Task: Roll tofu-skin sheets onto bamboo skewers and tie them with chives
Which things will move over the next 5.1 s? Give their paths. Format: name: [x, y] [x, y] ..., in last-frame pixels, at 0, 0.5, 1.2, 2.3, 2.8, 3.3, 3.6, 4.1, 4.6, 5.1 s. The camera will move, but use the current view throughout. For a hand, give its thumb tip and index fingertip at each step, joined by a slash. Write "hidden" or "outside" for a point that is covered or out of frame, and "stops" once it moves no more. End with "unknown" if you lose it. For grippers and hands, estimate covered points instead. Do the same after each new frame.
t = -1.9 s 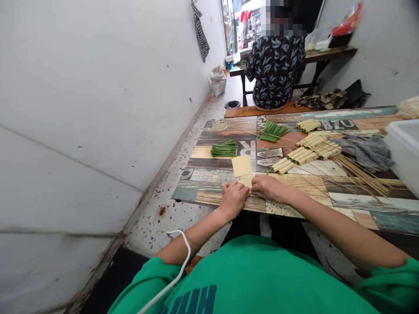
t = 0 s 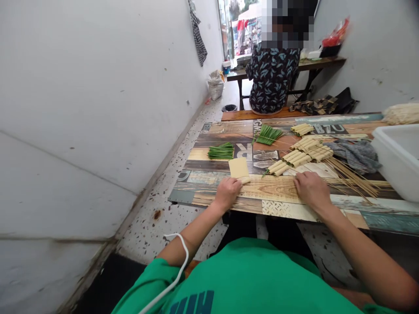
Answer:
tofu-skin sheet: [244, 181] [254, 180] stops
skewer of tofu-skin rolls: [279, 167] [271, 193] [270, 194] [270, 194] [265, 189] [261, 185] stops
bamboo skewer: hidden hidden hidden hidden hidden hidden hidden [300, 172] [285, 209] [286, 210]
left hand: [241, 185]/[239, 187] [252, 184]/[250, 188] [253, 183]/[251, 188] [251, 182]/[250, 187] [253, 182]/[251, 188] [263, 191]/[253, 181] [261, 194]/[254, 183] [260, 194]/[256, 186] [259, 194]/[257, 189] [259, 193]/[257, 190]
right hand: [295, 178]/[295, 180] [295, 205]/[288, 204] [294, 206]/[289, 209] [294, 206]/[287, 206] [287, 198]/[282, 202] [283, 192]/[281, 193] [309, 179]/[306, 181] [309, 176]/[307, 177] [302, 227]/[292, 220] [303, 227]/[293, 218]

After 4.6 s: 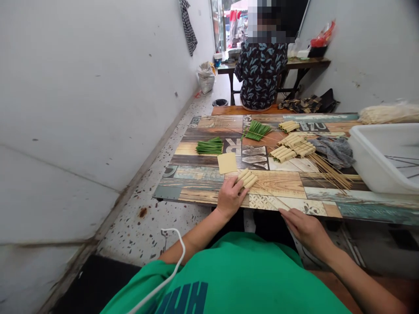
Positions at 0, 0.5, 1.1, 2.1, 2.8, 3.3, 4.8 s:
skewer of tofu-skin rolls: [248, 179] [248, 179] [248, 179] [249, 179] [248, 178] [248, 177] [283, 143]
bamboo skewer: [271, 202] [271, 203] [268, 202] [264, 200] [258, 193] [255, 190] hidden
left hand: [247, 188]/[245, 184] [247, 188]/[245, 185] [247, 188]/[244, 185] [247, 186]/[244, 187] [247, 185]/[245, 186] [247, 184]/[244, 186] [225, 173]/[226, 176]
right hand: [285, 218]/[277, 212] [287, 218]/[278, 211] [284, 218]/[276, 210] [281, 213]/[271, 206] [272, 204]/[263, 198] [268, 200]/[258, 195] [246, 163]/[245, 162]

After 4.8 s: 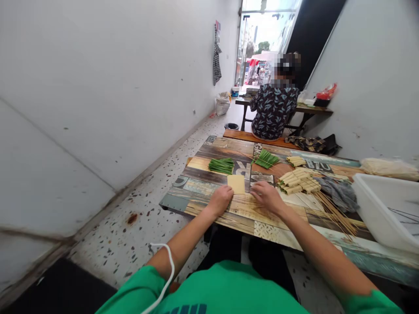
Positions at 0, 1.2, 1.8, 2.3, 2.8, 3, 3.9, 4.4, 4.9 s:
tofu-skin sheet: [236, 184] [236, 198] stops
small bunch of chives: hidden [230, 165] [228, 163] [233, 169] [233, 172] [235, 172] [240, 175] [239, 196] [239, 203]
left hand: [233, 194]/[233, 198] [233, 211]/[234, 212] [224, 167]/[224, 168] [232, 173]/[232, 177] [235, 171]/[234, 179] [235, 175]/[233, 180] [240, 176]/[245, 178] [241, 197]/[243, 194] [238, 206]/[240, 207]
right hand: [255, 188]/[254, 187] [230, 163]/[229, 165] [228, 164]/[231, 169] [233, 170]/[233, 172] [235, 172]/[235, 175] [237, 176]/[236, 177] [236, 170]/[239, 176] [239, 197]/[241, 197] [241, 205]/[240, 208]

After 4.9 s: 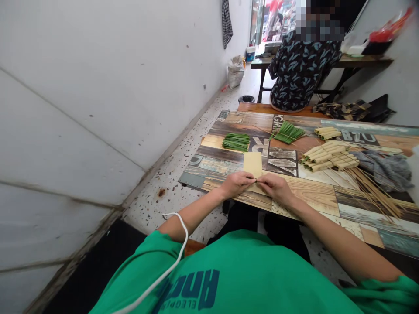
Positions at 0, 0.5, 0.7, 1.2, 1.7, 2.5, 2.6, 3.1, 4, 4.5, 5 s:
left hand: [254, 184]/[257, 185] [253, 193]/[255, 188] [253, 192]/[255, 188] [255, 194]/[253, 191] [255, 186]/[254, 188] [256, 182]/[253, 184] [255, 181]/[254, 184] [256, 185]/[251, 184] stops

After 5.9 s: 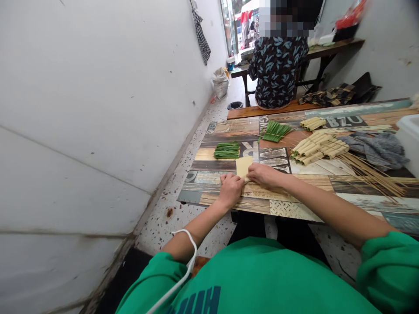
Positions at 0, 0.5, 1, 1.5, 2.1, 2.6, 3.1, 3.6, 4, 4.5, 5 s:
tofu-skin sheet: [244, 176] [243, 176] [244, 177] [246, 175] [250, 181] [251, 184] [251, 183] [266, 183] [273, 183] stops
bamboo skewer: hidden hidden hidden hidden [360, 164] [363, 171] [387, 186] [356, 242] [300, 210] [297, 208] [296, 206]
left hand: [244, 183]/[243, 186] [244, 181]/[243, 180] [244, 181]/[244, 181] [248, 181]/[244, 183] [249, 184]/[246, 188] [250, 186]/[250, 186] [250, 187]/[251, 187] [265, 187]/[264, 190] [273, 187]/[270, 189] stops
right hand: [248, 179]/[252, 182] [247, 180]/[252, 181] [246, 181]/[251, 182] [249, 178]/[246, 176] [362, 170]/[361, 174] [374, 184]/[378, 188] [411, 204]/[407, 203] [370, 275]/[354, 249] [327, 246]/[314, 226] [324, 245]/[312, 226] [322, 240]/[308, 222]

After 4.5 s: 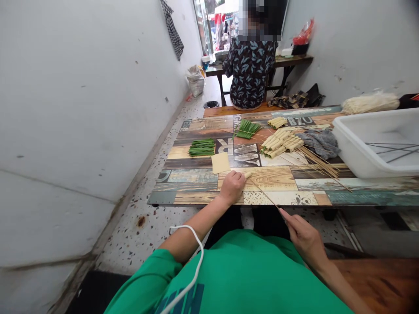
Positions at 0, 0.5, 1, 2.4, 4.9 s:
tofu-skin sheet: [246, 175] [246, 175] [246, 175] [262, 163] hidden
bamboo skewer: [266, 195] [265, 194] [259, 189] [270, 160] hidden
tofu-skin sheet: [221, 162] [221, 162] [221, 162] [220, 162] [227, 171]
left hand: [246, 179]/[244, 183] [246, 179]/[245, 182] [246, 179]/[247, 179] [223, 175]/[222, 174] [200, 151]/[202, 137]
right hand: [287, 223]/[278, 209] [285, 219]/[275, 206] [273, 205]/[266, 197] [269, 160]/[268, 160] unknown

